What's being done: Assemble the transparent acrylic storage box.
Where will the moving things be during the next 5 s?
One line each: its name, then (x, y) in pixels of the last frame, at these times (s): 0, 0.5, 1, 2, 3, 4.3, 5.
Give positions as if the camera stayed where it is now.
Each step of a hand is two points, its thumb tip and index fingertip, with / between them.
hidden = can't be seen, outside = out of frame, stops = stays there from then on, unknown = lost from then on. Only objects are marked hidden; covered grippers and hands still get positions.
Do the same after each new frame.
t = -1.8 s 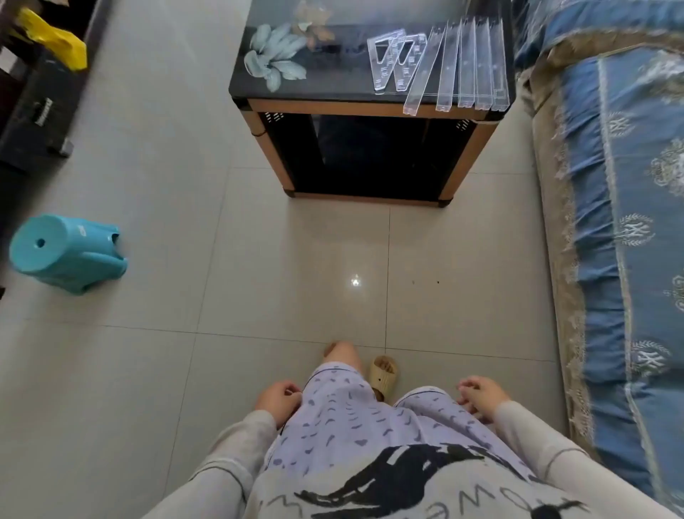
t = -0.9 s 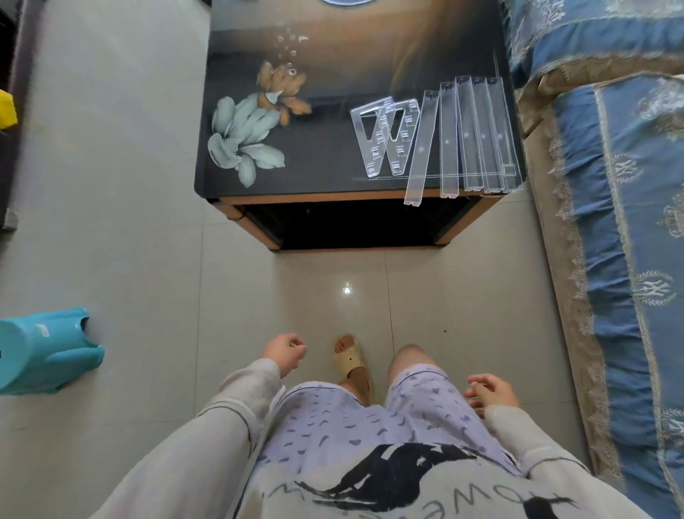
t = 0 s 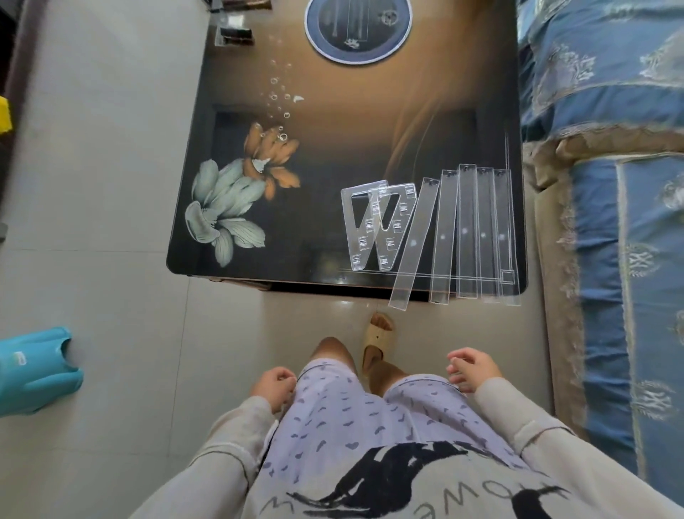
clear acrylic triangular side panel: (361, 223) (361, 223) (359, 208) (301, 215) (290, 209) (283, 209) (264, 208)
clear acrylic shelf strip: (415, 243) (415, 243) (418, 225) (401, 229) (364, 252) (353, 257) (332, 260)
left hand: (289, 385)/(296, 385) (318, 295)/(323, 297) (382, 223)/(359, 205) (299, 219)/(305, 225) (283, 215)/(287, 218) (287, 243)/(283, 248) (259, 243)/(259, 250)
right hand: (456, 363)/(448, 360) (434, 320)/(424, 316) (410, 226)/(418, 224) (388, 231)/(391, 239) (340, 251)/(326, 233) (337, 258)/(321, 232) (391, 211)/(396, 204)

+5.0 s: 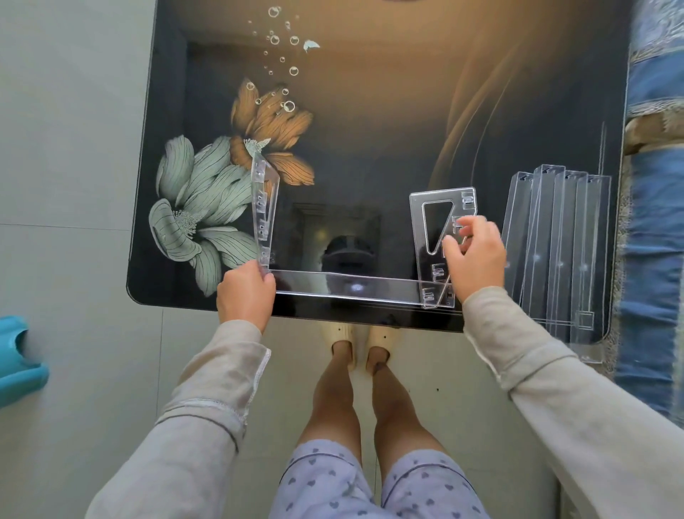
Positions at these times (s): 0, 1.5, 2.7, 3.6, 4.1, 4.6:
clear acrylic triangular side panel: (264, 214) (258, 218) (268, 220) (280, 221) (280, 221) (273, 216)
clear acrylic triangular side panel: (441, 242) (470, 240) (468, 232) (477, 231) stops
clear acrylic shelf strip: (357, 288) (345, 278) (351, 283) (358, 287) (366, 287) (372, 287)
clear acrylic shelf strip: (515, 251) (515, 251) (515, 251) (515, 251) (522, 249) (416, 233)
left hand: (260, 271)/(258, 278) (408, 295)/(417, 266) (426, 293)/(433, 267) (416, 317)/(430, 295) (395, 307)/(399, 277) (282, 273)/(268, 240)
right hand: (449, 236)/(455, 223) (484, 242)/(486, 248) (474, 235)/(477, 234) (510, 245)/(515, 246) (514, 263)/(511, 273) (417, 270)/(419, 247)

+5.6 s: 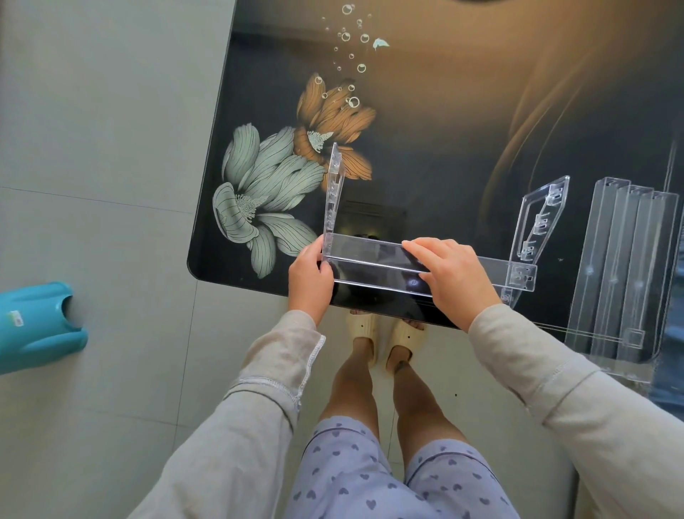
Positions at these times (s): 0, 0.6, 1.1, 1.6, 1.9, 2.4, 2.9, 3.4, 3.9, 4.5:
clear acrylic triangular side panel: (332, 205) (333, 206) (334, 205) (335, 205) (337, 205) (356, 208) (365, 211) stops
clear acrylic triangular side panel: (533, 235) (533, 235) (533, 235) (541, 241) (551, 242) (604, 244) stops
clear acrylic shelf strip: (427, 262) (424, 259) (423, 261) (425, 261) (425, 262) (453, 267) stops
clear acrylic shelf strip: (594, 268) (594, 268) (594, 268) (594, 268) (594, 268) (602, 268) (598, 266) (514, 242) (469, 237) (467, 236)
left hand: (324, 255)/(326, 233) (331, 238)/(329, 249) (332, 239)/(327, 243) (332, 239)/(327, 244) (336, 241)/(330, 246) (353, 242)/(348, 244) (361, 244)/(354, 251) (357, 237)/(358, 214) (353, 235)/(359, 214) (350, 231)/(358, 213)
right hand: (425, 280)/(407, 246) (426, 271)/(405, 237) (542, 269)/(554, 253) (524, 283)/(524, 276) (526, 278)/(521, 278) (587, 272)/(570, 279) (601, 282)/(600, 286) (529, 268)/(529, 263) (487, 255)/(485, 253) (481, 254)/(479, 252)

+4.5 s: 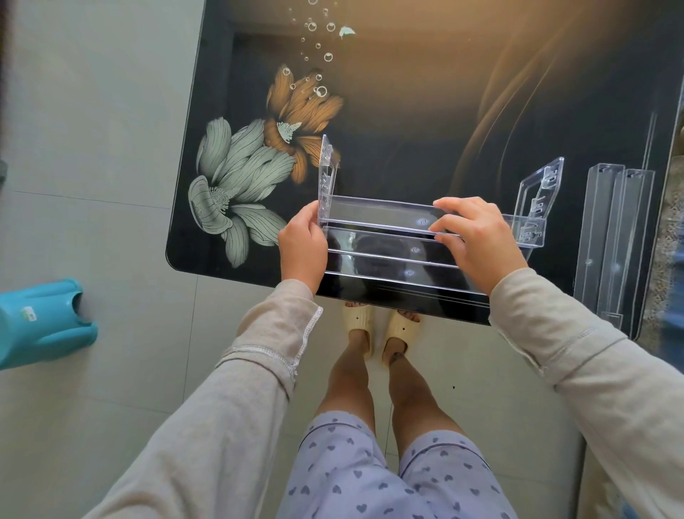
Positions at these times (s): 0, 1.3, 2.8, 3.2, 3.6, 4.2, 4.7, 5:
clear acrylic shelf strip: (431, 220) (423, 223) (427, 235) stops
clear acrylic shelf strip: (595, 255) (595, 255) (597, 255) (628, 235) (466, 212) (438, 207) stops
left hand: (309, 217)/(319, 200) (329, 201)/(326, 213) (332, 208)/(327, 217) (344, 216)/(333, 201) (330, 213)/(336, 189) (329, 209)/(338, 185) (321, 196)/(336, 212) (324, 196)/(346, 198)
right hand: (441, 237)/(438, 235) (546, 244)/(554, 227) (583, 261)/(592, 263) (606, 245)/(604, 247) (464, 234)/(462, 203) (439, 223)/(433, 194) (440, 218)/(432, 190) (440, 217)/(432, 190)

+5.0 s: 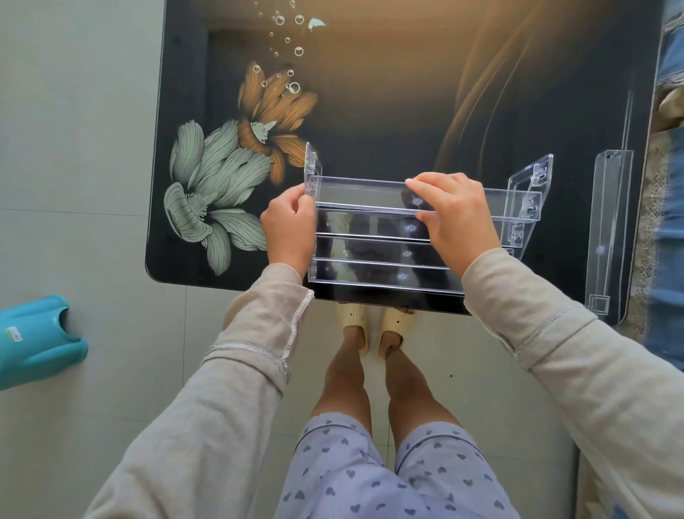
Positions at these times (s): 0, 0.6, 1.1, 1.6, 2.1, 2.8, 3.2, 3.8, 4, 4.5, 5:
clear acrylic triangular side panel: (525, 214) (525, 214) (525, 214) (525, 214) (524, 228) (530, 223) (534, 224) (535, 224) (540, 229) (536, 236) (536, 236)
clear acrylic shelf strip: (419, 199) (416, 198) (417, 200) (416, 204) (416, 204) (417, 202) (417, 203) (414, 205) (416, 206) (421, 217) (421, 217)
clear acrylic shelf strip: (605, 246) (605, 246) (605, 246) (605, 246) (605, 246) (605, 246) (605, 246) (605, 246) (605, 246) (610, 244) (566, 161)
left hand: (302, 196)/(325, 197) (310, 182)/(312, 192) (309, 184)/(309, 193) (309, 186)/(308, 197) (309, 187)/(309, 197) (309, 187)/(306, 197) (311, 187)/(310, 199) (308, 189)/(303, 195) (309, 188)/(303, 192) (317, 196)/(313, 204) (316, 194)/(315, 175)
right hand: (422, 211)/(412, 184) (422, 215)/(412, 186) (425, 219)/(410, 186) (440, 206)/(444, 177) (538, 211)/(529, 211) (546, 200)/(542, 196) (543, 199)/(539, 197) (533, 203)/(529, 204) (531, 206)/(528, 200) (584, 243)/(621, 237) (532, 185)/(548, 127)

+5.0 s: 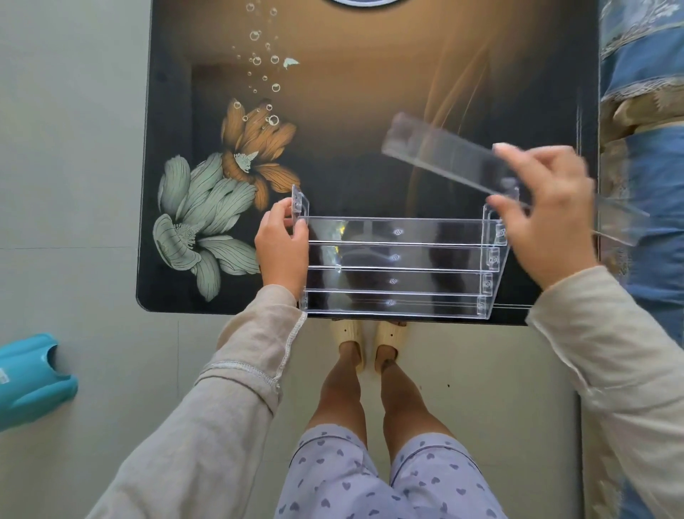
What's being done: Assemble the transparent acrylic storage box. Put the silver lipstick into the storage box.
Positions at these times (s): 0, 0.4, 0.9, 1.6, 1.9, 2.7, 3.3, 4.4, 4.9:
clear acrylic shelf strip: (513, 178) (405, 203) (404, 201) (405, 207) (405, 208) (401, 206) stops
left hand: (298, 218)/(296, 200) (295, 217)/(295, 193) (295, 216)/(299, 194) (300, 188)/(312, 208) (298, 190)/(309, 213) (294, 198)/(303, 227) (271, 232)/(283, 235) outside outside
right hand: (492, 198)/(499, 147) (394, 217)/(383, 182) (395, 212)/(380, 178) (394, 217)/(385, 179) (499, 195)/(505, 175) (513, 206)/(512, 201) (520, 266)/(511, 267) (397, 350)/(390, 359) (306, 379)/(303, 388)

